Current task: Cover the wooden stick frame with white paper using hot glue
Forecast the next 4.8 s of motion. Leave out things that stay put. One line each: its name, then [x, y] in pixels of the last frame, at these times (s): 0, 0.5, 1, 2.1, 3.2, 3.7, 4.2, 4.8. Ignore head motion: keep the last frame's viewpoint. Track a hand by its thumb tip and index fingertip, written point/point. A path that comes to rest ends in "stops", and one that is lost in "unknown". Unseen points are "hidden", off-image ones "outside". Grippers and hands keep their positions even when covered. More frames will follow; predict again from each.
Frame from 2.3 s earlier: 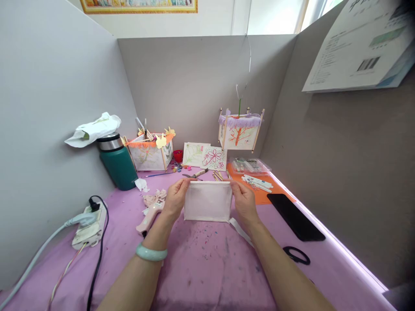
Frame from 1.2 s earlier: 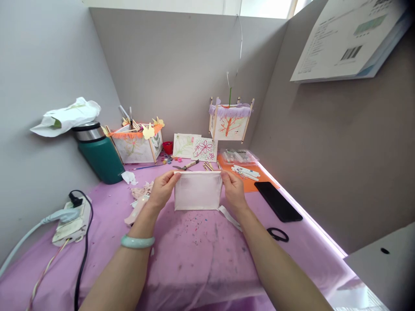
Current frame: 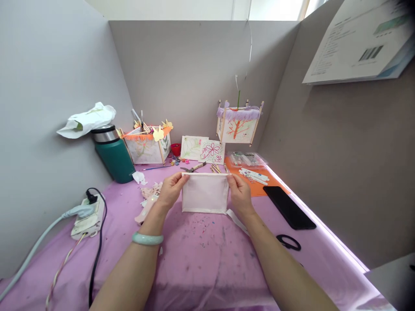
white paper-covered stick frame: [205, 194] [205, 193] [219, 180] [205, 162] [207, 162] [209, 204] stops
left hand: [191, 176]/[190, 180] [187, 174]/[188, 182] [198, 186]/[199, 192] [188, 175]/[190, 182] [191, 179]/[192, 182] [187, 177]/[193, 178] [190, 180]/[189, 182] [192, 179]/[193, 183]
right hand: [229, 176]/[226, 184] [229, 177]/[227, 185] [248, 170]/[236, 170] [223, 185]/[222, 189] [221, 183]/[224, 190] [223, 185]/[221, 179] [225, 181]/[222, 180] [225, 180]/[224, 182]

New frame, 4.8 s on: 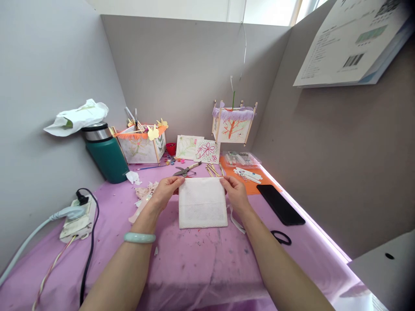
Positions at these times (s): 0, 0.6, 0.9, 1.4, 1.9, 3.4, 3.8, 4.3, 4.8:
white paper-covered stick frame: [203, 202] [200, 213] [194, 221] [202, 226] stops
long white paper strip: [233, 219] [233, 219] [233, 219] [222, 192] [211, 198] [211, 199] [190, 196] [180, 181] [115, 183]
crumpled pink-stained tissue: [145, 191] [145, 191] [145, 191] [145, 191] [145, 191] [145, 191] [145, 191] [145, 191] [152, 186]
left hand: [188, 178]/[189, 182] [195, 185]/[199, 187] [189, 193]/[190, 199] [179, 192]/[182, 191] [168, 189]/[170, 191] [149, 177]/[151, 173] [176, 179]/[178, 179] [182, 185]/[181, 181] [154, 183]/[151, 182]
right hand: [221, 179]/[219, 181] [219, 179]/[216, 183] [227, 196]/[229, 198] [221, 182]/[222, 187] [210, 185]/[211, 189] [208, 187]/[208, 191] [194, 187]/[190, 186] [184, 182]/[179, 183] [196, 186]/[190, 187]

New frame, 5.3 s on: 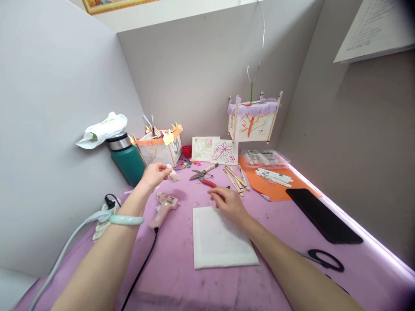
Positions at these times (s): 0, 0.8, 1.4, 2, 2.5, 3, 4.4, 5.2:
crumpled pink-stained tissue: [172, 173] [218, 187] [217, 189] [213, 192] [213, 188] [210, 193] [211, 191] [215, 185]
left hand: [175, 170]/[171, 173] [221, 184]/[220, 183] [214, 180]/[219, 183] [201, 173]/[220, 175] [189, 172]/[210, 169] [188, 172]/[209, 168] [199, 176]/[217, 174] [218, 184]/[217, 176]
right hand: [212, 194]/[206, 193] [220, 189]/[216, 186] [219, 186]/[216, 183] [213, 193]/[211, 193] [215, 188]/[213, 188] [212, 191]/[210, 190] [215, 191]/[209, 188] [218, 183]/[211, 180]

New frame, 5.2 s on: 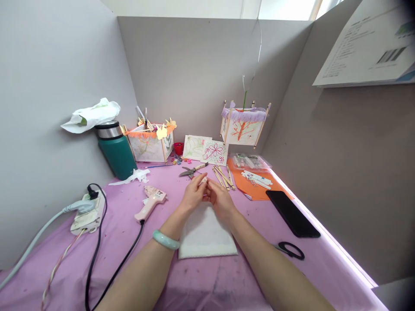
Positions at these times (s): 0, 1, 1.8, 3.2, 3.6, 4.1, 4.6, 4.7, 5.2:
crumpled pink-stained tissue: [206, 181] [202, 183] [193, 183] [192, 184] [192, 184] [195, 182] [195, 182] [194, 181] [191, 183]
left hand: [207, 181]/[207, 173] [204, 181]/[204, 178] [194, 177]/[197, 178] [192, 172]/[197, 182] [194, 171]/[198, 177] [200, 181]/[200, 185] [198, 175]/[200, 182] [201, 177]/[200, 185] [190, 174]/[200, 174]
right hand: [208, 180]/[201, 177] [221, 174]/[203, 175] [225, 172]/[209, 171] [220, 174]/[205, 170] [222, 173]/[213, 167] [225, 173]/[209, 170] [228, 173]/[212, 170] [228, 173]/[211, 171] [219, 177]/[210, 168]

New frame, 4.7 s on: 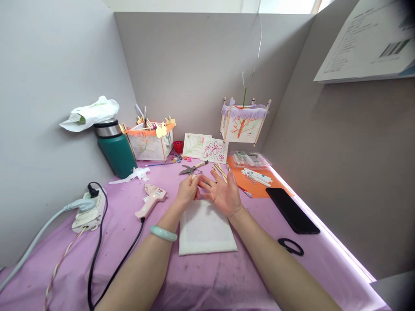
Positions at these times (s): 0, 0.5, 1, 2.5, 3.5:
crumpled pink-stained tissue: [195, 179] [191, 181] [206, 181] [202, 188] [208, 183]
left hand: [201, 175]/[200, 183] [190, 171]/[200, 172] [193, 170]/[209, 177] [181, 166]/[201, 165] [199, 173]/[201, 179]
right hand: [228, 170]/[211, 169] [219, 174]/[210, 166] [208, 181]/[205, 178] [202, 188]/[199, 186] [211, 179]/[206, 179]

